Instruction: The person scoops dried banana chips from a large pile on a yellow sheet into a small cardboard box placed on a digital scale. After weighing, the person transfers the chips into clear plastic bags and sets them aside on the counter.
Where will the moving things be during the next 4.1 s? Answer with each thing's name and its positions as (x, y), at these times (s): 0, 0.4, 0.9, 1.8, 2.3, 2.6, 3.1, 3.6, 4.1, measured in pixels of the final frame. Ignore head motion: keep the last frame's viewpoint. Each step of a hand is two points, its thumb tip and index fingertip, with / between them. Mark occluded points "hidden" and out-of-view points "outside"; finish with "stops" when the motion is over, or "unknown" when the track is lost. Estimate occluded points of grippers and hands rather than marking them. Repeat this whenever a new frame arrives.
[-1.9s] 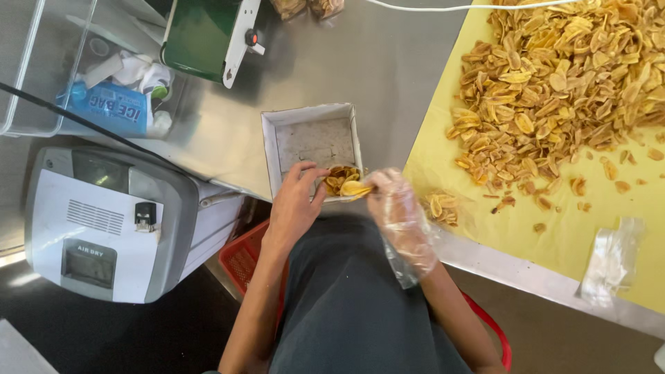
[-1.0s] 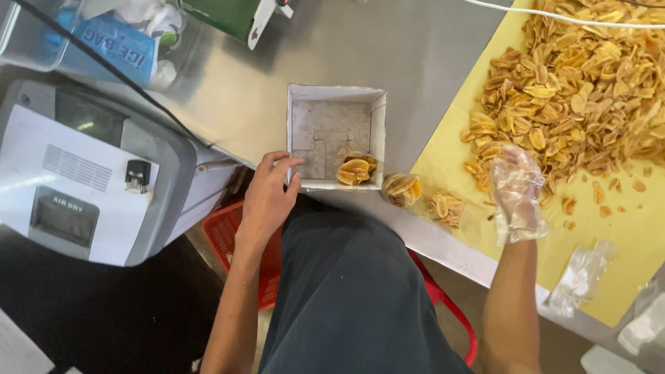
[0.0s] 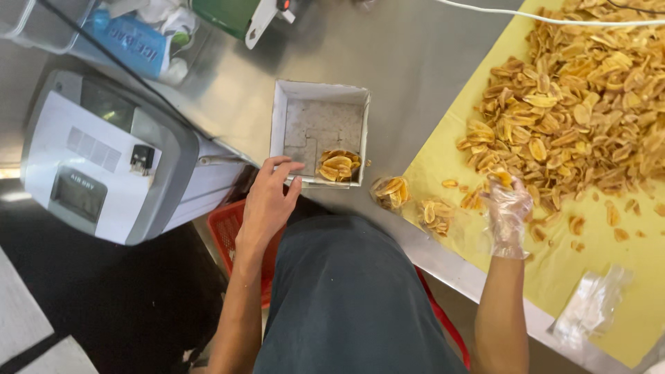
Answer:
pinch of banana chips: (500, 180) (353, 187) (355, 195) hidden hidden hidden hidden hidden hidden
left hand: (299, 180)/(299, 166) (292, 179)/(297, 167) (274, 179)/(280, 168) (281, 185)/(287, 173) (283, 189)/(289, 177) (283, 192)/(286, 181) (289, 207)/(287, 193) (303, 196)/(303, 182) (288, 190)/(289, 177)
right hand: (489, 179)/(497, 174) (346, 192)/(344, 183) (342, 192)/(350, 180) (357, 194)/(361, 181) (498, 206)/(503, 199) (514, 200)/(518, 191) (482, 188)/(494, 172) (490, 170)/(493, 167) (446, 152)/(449, 142)

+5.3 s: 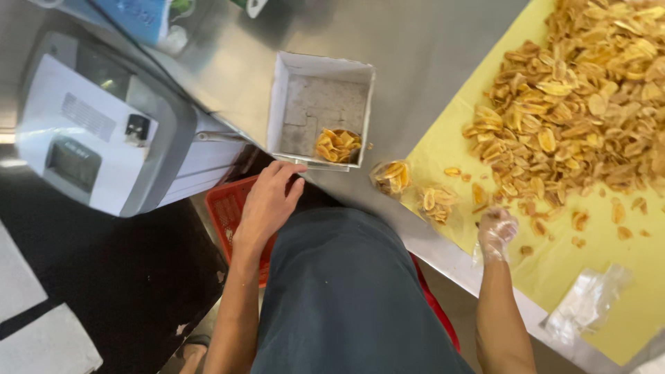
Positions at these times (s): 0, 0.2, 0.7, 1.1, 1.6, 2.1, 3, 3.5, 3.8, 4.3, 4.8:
long banana chip: (478, 194) (478, 194) (487, 188) (457, 162) (328, 161) (328, 161) (328, 161) hidden hidden hidden hidden
left hand: (302, 181)/(303, 168) (306, 186)/(308, 173) (306, 185)/(308, 174) (305, 182)/(306, 168) (292, 188)/(291, 176) (292, 181)/(292, 168) (304, 183)/(307, 170) (307, 182)/(309, 168) (306, 179)/(307, 166) (299, 169)/(301, 157) (286, 159)/(290, 144)
right hand: (489, 208)/(492, 205) (494, 205)/(498, 202) (478, 195)/(500, 181) (474, 165)/(478, 162) (419, 150)/(426, 140) (477, 203)/(499, 194) (472, 227)/(478, 225) (487, 213)/(492, 212) (466, 187)/(473, 181) (391, 158)/(394, 149) (433, 181)/(438, 173)

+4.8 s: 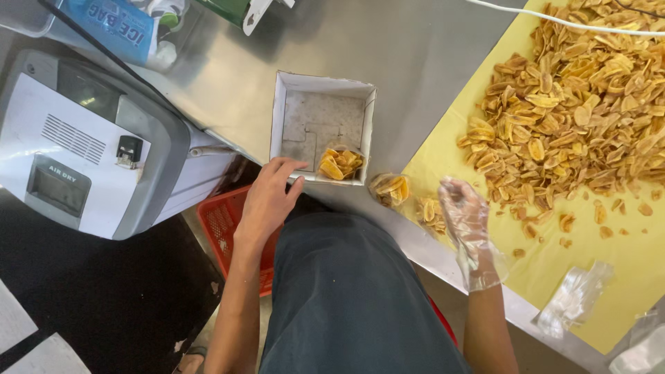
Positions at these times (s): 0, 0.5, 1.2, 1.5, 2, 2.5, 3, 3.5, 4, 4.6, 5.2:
clear plastic bag of banana chips: (340, 163) (340, 163) (423, 2) outside outside outside stops
clear plastic bag of banana chips: (431, 214) (431, 214) (431, 214) (431, 214) (431, 214) (431, 214) (443, 179) (347, 135) (320, 155) (346, 149) (346, 149)
left hand: (302, 179)/(304, 164) (301, 186)/(324, 183) outside outside outside outside (354, 5)/outside (262, 153)/(239, 124) (289, 165)/(280, 139) (292, 162)/(274, 136) (267, 191)/(248, 172)
right hand: (441, 190)/(445, 181) (444, 229)/(450, 222) (421, 240)/(429, 234) (442, 282)/(453, 278) (443, 238)/(459, 235) (429, 222)/(449, 216) (421, 205)/(426, 201) (362, 172)/(359, 157) (351, 158)/(344, 140) (441, 146)/(445, 139) (492, 133)/(511, 131)

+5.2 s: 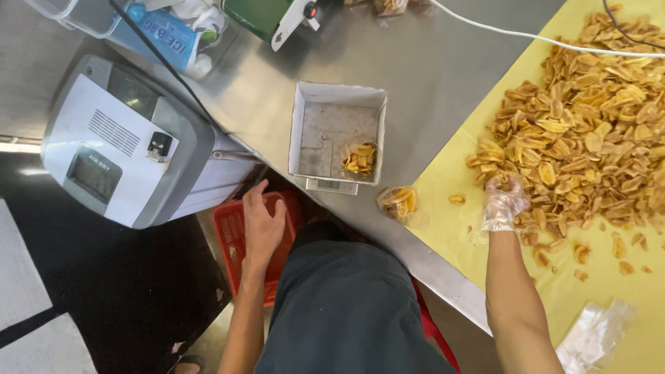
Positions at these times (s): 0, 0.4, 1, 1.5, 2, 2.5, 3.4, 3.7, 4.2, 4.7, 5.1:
yellow banana chip: hidden (507, 199) (442, 192) (367, 181) hidden hidden hidden hidden hidden hidden hidden
left hand: (279, 200)/(264, 180) (289, 198)/(277, 178) (328, 180)/(324, 153) (299, 189)/(290, 165) (285, 194)/(274, 171) (306, 190)/(298, 166) (299, 195)/(291, 172) (292, 186)/(286, 165) (340, 133)/(345, 127) (335, 130)/(336, 125) (342, 128)/(339, 125)
right hand: (496, 169)/(514, 168) (503, 196)/(513, 196) (438, 196)/(440, 191) (438, 174)/(442, 163) (469, 182)/(471, 171) (483, 188)/(490, 185) (480, 182)/(494, 169) (457, 190)/(474, 169) (473, 221)/(474, 219) (485, 258)/(488, 258) (477, 242)/(482, 240)

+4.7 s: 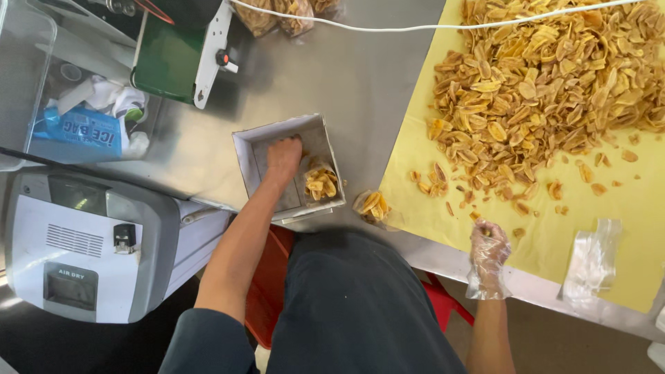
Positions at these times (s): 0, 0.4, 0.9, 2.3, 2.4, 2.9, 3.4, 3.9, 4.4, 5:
long banana chip: hidden (466, 207) (382, 194) hidden hidden hidden hidden hidden hidden hidden
small banana chip: hidden hidden hidden (447, 169) (445, 163) (334, 183) hidden hidden hidden hidden
left hand: (297, 150)/(295, 144) (300, 148)/(297, 146) (304, 197)/(295, 177) (288, 285)/(291, 284) (287, 284)/(289, 276) (287, 281)/(291, 279) (290, 281)/(294, 278) (289, 278)/(291, 275) stops
right hand: (477, 224)/(480, 223) (464, 212)/(468, 209) (384, 201)/(387, 184) (440, 169)/(448, 170) (439, 164)/(443, 161) (334, 188)/(335, 175) (381, 157)/(383, 145) (423, 178)/(427, 172) (403, 169)/(409, 166) (408, 149)/(410, 136)

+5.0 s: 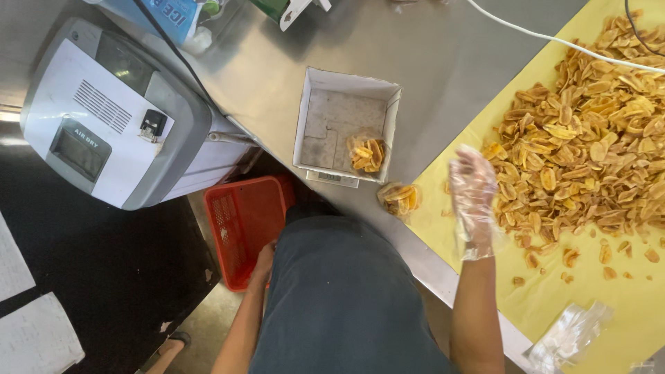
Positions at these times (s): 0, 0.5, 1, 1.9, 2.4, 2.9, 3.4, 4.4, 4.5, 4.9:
small banana chip: hidden (448, 189) (448, 189) (396, 159) hidden hidden hidden hidden hidden hidden
left hand: (288, 242)/(285, 241) (292, 241)/(288, 236) (289, 241)/(286, 238) (289, 243)/(286, 239) (287, 240)/(285, 239) (289, 233)/(290, 232) (290, 231)/(290, 229) (286, 235)/(284, 233) (286, 235)/(284, 235) (293, 223)/(289, 224)
right hand: (452, 162)/(460, 151) (437, 220)/(462, 211) (447, 213)/(454, 206) (397, 168)/(405, 149) (437, 215)/(462, 203) (435, 215)/(440, 215) (406, 182)/(409, 175) (446, 175)/(449, 170) (482, 181)/(487, 173) (526, 223)/(525, 217)

